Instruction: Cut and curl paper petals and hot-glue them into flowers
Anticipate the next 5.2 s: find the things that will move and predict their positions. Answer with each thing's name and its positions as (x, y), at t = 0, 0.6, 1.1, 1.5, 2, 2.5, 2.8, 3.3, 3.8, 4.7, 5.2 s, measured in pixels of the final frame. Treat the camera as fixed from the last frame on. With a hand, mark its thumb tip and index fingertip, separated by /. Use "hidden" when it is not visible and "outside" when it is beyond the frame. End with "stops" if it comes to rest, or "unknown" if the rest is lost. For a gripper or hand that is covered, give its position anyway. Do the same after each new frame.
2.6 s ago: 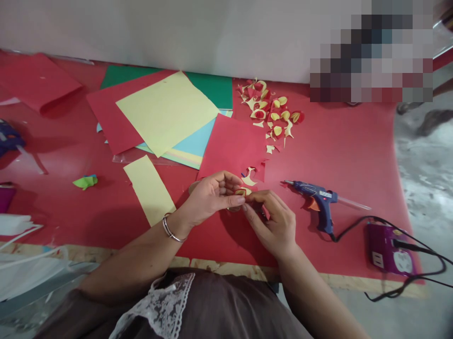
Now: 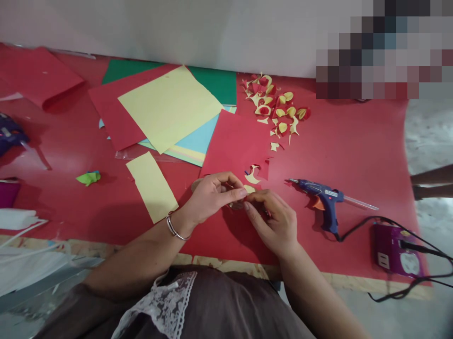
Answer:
left hand: (251, 192)/(242, 193) (252, 194)/(242, 194) (248, 195)/(244, 191) (248, 192)/(244, 193) (252, 193)/(244, 194) (251, 193)/(243, 196) (249, 197)/(245, 198) (243, 195)/(244, 195) (254, 202)/(242, 183) (248, 204)/(251, 191) (246, 203)/(250, 192)
right hand: (247, 203)/(244, 205) (247, 202)/(245, 205) (248, 202)/(247, 205) (249, 202)/(247, 205) (252, 201)/(249, 204) (253, 201)/(251, 205) (255, 201)/(251, 203) (253, 201)/(250, 202) (252, 201)/(251, 203) (257, 198)/(257, 205) (280, 197)/(279, 199)

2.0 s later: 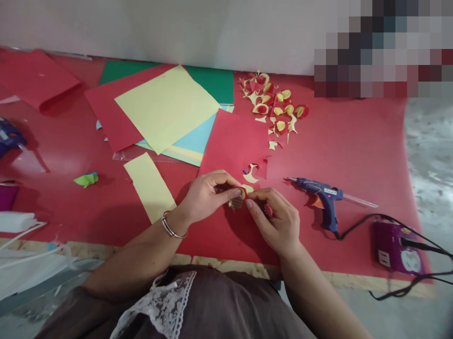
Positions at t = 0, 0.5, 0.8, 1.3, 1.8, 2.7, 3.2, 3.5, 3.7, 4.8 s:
blue hot glue gun: (323, 194) (323, 194) (323, 194) (323, 194) (323, 194) (323, 194) (323, 194) (323, 194) (319, 194) (295, 195)
left hand: (249, 192)/(242, 194) (248, 193)/(241, 195) (246, 196)/(243, 198) (241, 195)/(242, 195) (251, 202)/(240, 183) (246, 204)/(248, 190) (244, 202)/(248, 192) (244, 201)/(247, 191) (244, 199)/(245, 190) (244, 202)/(248, 194)
right hand: (250, 200)/(247, 203) (251, 200)/(248, 204) (253, 200)/(249, 203) (251, 200)/(248, 202) (250, 200)/(249, 202) (255, 197)/(255, 205) (278, 196)/(278, 198) (311, 198)/(330, 202) unknown

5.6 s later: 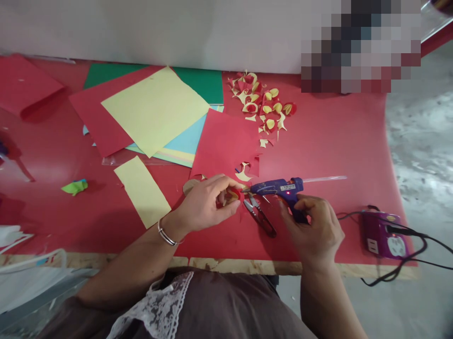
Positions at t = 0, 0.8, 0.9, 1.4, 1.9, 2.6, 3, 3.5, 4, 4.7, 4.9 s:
blue hot glue gun: (283, 189) (283, 188) (283, 188) (284, 189) (287, 190) (312, 187) stops
left hand: (237, 199)/(239, 192) (235, 200)/(239, 191) (236, 200)/(239, 192) (236, 200)/(240, 193) (239, 203)/(243, 193) (239, 188)/(227, 189) (242, 191)/(228, 191) (242, 192)/(230, 194) (242, 193)/(235, 194) (248, 196)/(234, 197) (244, 192)/(234, 196)
right hand: (282, 202)/(294, 210) (282, 202)/(294, 212) (282, 202)/(294, 212) (282, 201)/(293, 211) (286, 201)/(297, 211) (307, 195)/(324, 200) (248, 207)/(254, 203) (246, 197)/(245, 200) (247, 195)/(245, 199) (244, 198)/(241, 201) (242, 197)/(239, 201)

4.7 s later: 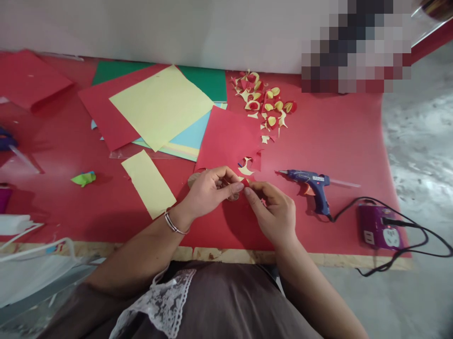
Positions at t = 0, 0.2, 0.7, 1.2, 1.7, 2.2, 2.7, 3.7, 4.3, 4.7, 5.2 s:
red and yellow paper petal: (243, 183) (243, 182) (230, 172) (214, 167) stops
black thread snips: (262, 204) (262, 204) (262, 204) (262, 204) (263, 207) (269, 208) (259, 208) (255, 192) (254, 197) (251, 201) (250, 201)
narrow yellow paper sheet: (148, 185) (148, 185) (148, 185) (148, 185) (149, 185) (150, 191) (177, 219) (213, 202) stops
left hand: (251, 185)/(237, 188) (248, 182)/(237, 187) (231, 170)/(225, 177) (212, 162)/(210, 169) (165, 186)/(177, 185) (172, 193)/(170, 199) (198, 205)/(202, 199) (237, 188)/(227, 186) (233, 185)/(215, 190) (236, 189)/(223, 194) (237, 189)/(220, 194)
right hand: (247, 189)/(244, 193) (245, 188)/(242, 193) (248, 186)/(246, 192) (264, 201)/(263, 203) (257, 209)/(262, 206) (267, 211)/(270, 217) (250, 209)/(256, 209) (246, 196)/(251, 204) (251, 202)/(257, 211) (250, 205)/(254, 213) (251, 205)/(255, 216)

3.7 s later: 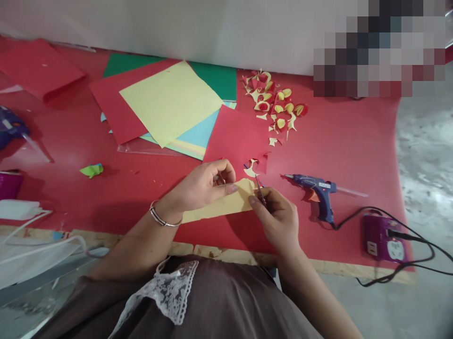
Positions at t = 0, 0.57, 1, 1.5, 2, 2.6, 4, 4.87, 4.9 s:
black thread snips: (261, 195) (261, 200) (258, 205) (256, 205) stops
left hand: (242, 189)/(232, 186) (238, 187)/(220, 189) (241, 190)/(227, 194) (242, 191)/(225, 194) (243, 191)/(223, 194) (244, 192)/(221, 193) (244, 194)/(218, 194) (245, 195)/(221, 196) (245, 196)/(221, 197)
right hand: (250, 198)/(255, 206) (255, 204)/(260, 213) (254, 207)/(257, 215) (254, 207)/(258, 218) (256, 207)/(258, 219) (256, 206)/(258, 220) stops

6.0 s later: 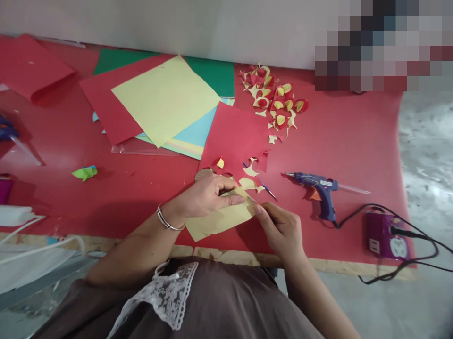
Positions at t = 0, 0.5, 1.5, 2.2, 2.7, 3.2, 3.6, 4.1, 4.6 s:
black thread snips: (253, 202) (252, 203) (251, 205) (249, 206) (254, 205) (277, 208) (280, 215) (271, 202) (271, 202)
narrow yellow paper sheet: (219, 217) (220, 218) (220, 221) (220, 224) (210, 220) (163, 210) stops
left hand: (248, 199)/(220, 198) (248, 202)/(222, 202) (251, 208)/(229, 209) (250, 212)/(227, 209) (237, 204)/(221, 208) (220, 186)/(221, 190) (242, 199)/(242, 204) (241, 194)/(241, 200) (248, 201)/(243, 201)
right hand: (255, 206)/(263, 227) (254, 207)/(261, 225) (253, 207)/(256, 222) (251, 208)/(255, 223) (255, 208)/(260, 223) (269, 207)/(280, 212) (271, 216)/(278, 215) (259, 211)/(256, 216) (259, 211)/(257, 220)

